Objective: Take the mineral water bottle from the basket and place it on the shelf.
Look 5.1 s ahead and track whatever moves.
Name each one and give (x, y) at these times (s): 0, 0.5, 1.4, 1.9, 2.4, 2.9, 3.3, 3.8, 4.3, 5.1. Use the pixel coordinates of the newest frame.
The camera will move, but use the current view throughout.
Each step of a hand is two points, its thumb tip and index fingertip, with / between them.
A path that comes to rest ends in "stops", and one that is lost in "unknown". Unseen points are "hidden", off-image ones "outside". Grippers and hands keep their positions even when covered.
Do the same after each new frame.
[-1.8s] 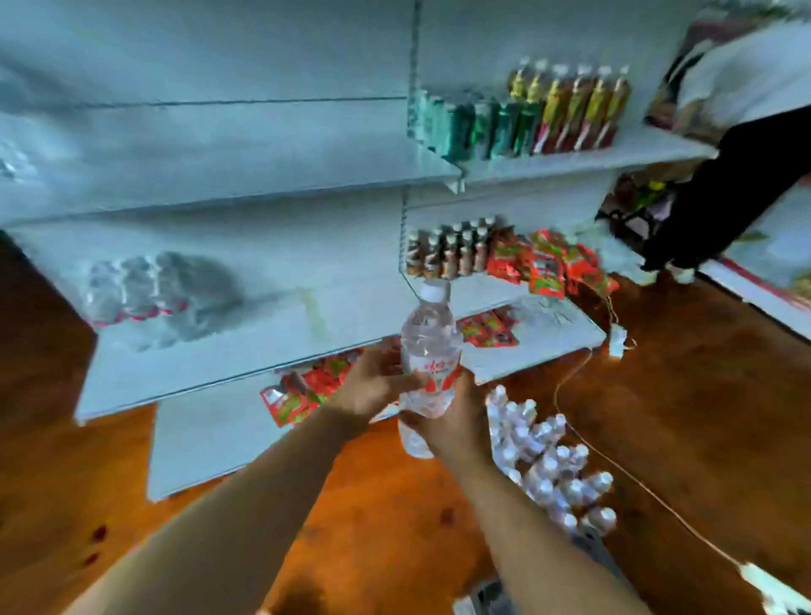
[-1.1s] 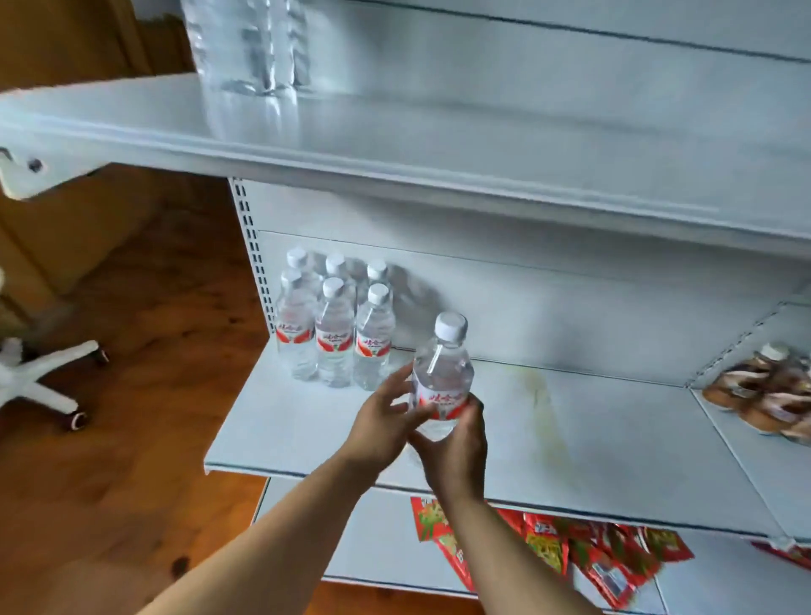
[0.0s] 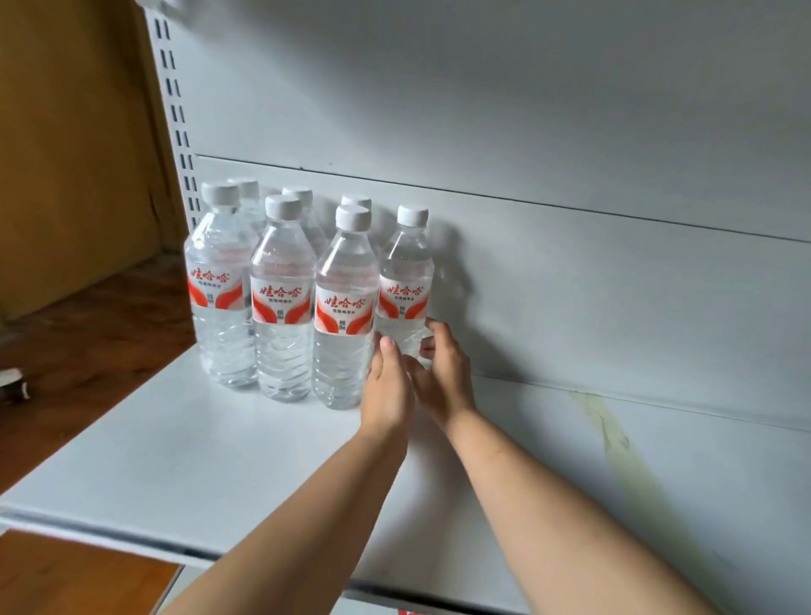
clear water bottle with red label: (404, 287) (414, 262) stops
left hand: (385, 334)/(388, 328) (393, 354)/(384, 347) unknown
right hand: (402, 360)/(420, 325) (431, 353)/(456, 324) unknown

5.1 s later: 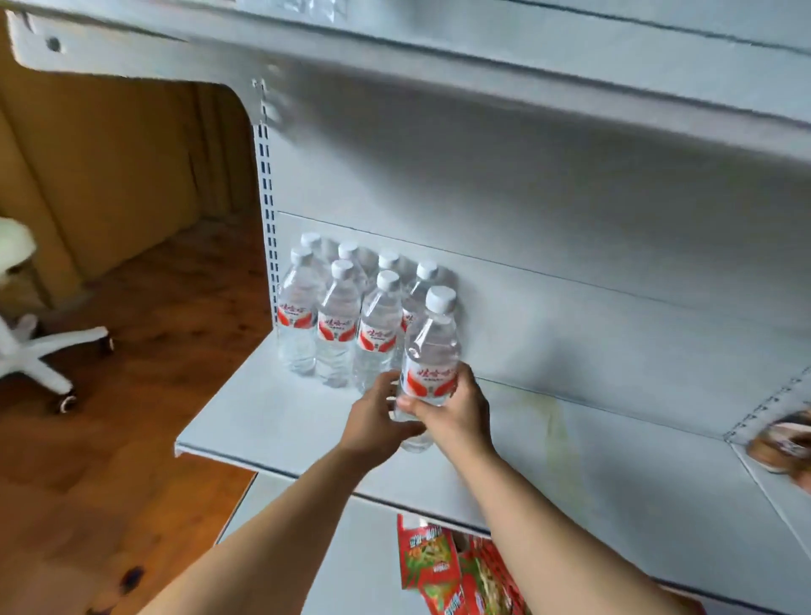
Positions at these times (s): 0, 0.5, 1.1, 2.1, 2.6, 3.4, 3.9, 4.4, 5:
clear water bottle with red label: (430, 368) (416, 351) (415, 344) hidden hidden hidden hidden hidden (422, 340)
left hand: (427, 427)/(409, 382) (405, 386)/(394, 365) (393, 393)/(388, 367) unknown
right hand: (394, 401)/(433, 370) (392, 367)/(424, 352) (388, 360)/(425, 344) unknown

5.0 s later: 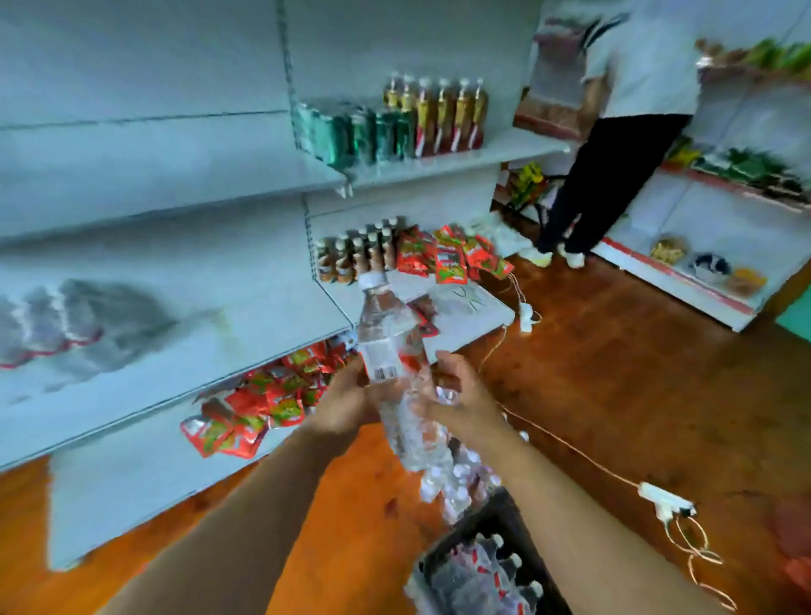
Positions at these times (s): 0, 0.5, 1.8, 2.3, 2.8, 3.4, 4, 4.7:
clear water bottle with red label: (399, 370) (91, 285) (97, 311) (83, 304) stops
left hand: (411, 390)/(408, 364) (112, 306)/(111, 293) (97, 331)/(99, 324) (99, 332)/(102, 334) (174, 296)/(178, 295) (555, 494)/(553, 486) outside outside
right hand: (404, 403)/(423, 362) (106, 339)/(135, 306) (109, 334)/(115, 313) (130, 321)/(143, 305) (209, 293)/(224, 290) (601, 546)/(607, 547) outside outside

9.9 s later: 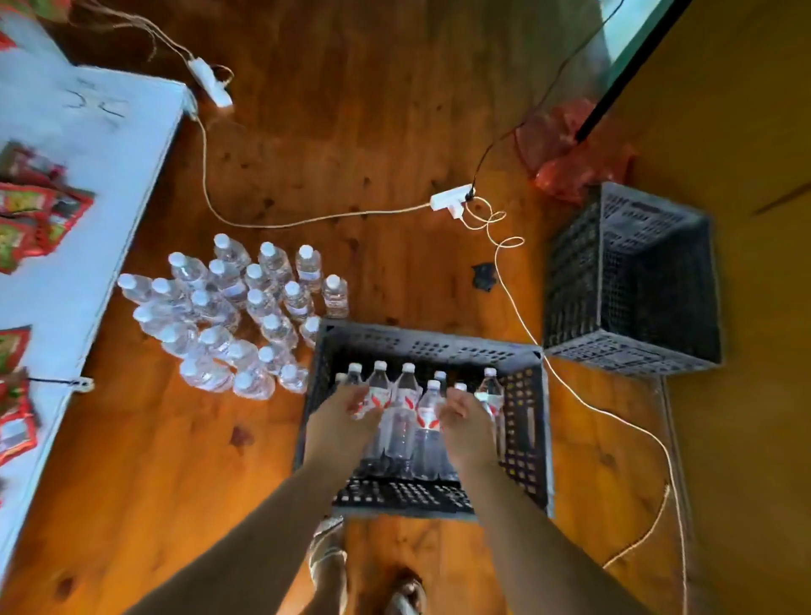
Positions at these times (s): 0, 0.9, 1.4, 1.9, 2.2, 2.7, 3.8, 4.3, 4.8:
clear water bottle with red label: (373, 412) (373, 412) (376, 407) (377, 415) (377, 435) (385, 406) hidden hidden outside
left hand: (380, 408)/(367, 389) (386, 426)/(395, 426) (365, 423)/(361, 417) (367, 432)/(376, 426) (381, 432)/(372, 437) (383, 436)/(372, 415) unknown
right hand: (436, 407)/(442, 395) (414, 444)/(414, 432) (386, 439)/(388, 422) (390, 437)/(381, 432) (376, 441)/(377, 437) (385, 439)/(396, 406) unknown

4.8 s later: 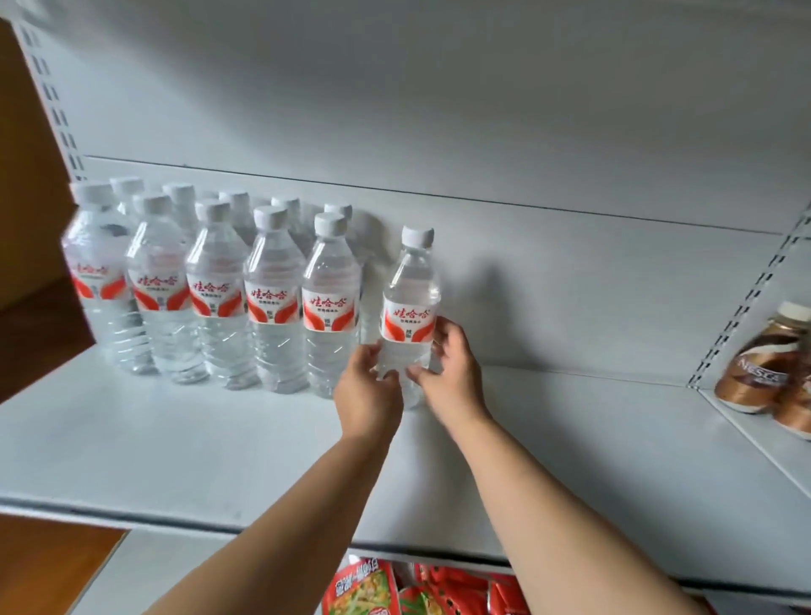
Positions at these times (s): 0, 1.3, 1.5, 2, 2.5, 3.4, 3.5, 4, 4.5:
clear water bottle with red label: (408, 317) (384, 256) stops
left hand: (392, 369)/(381, 343) outside unknown

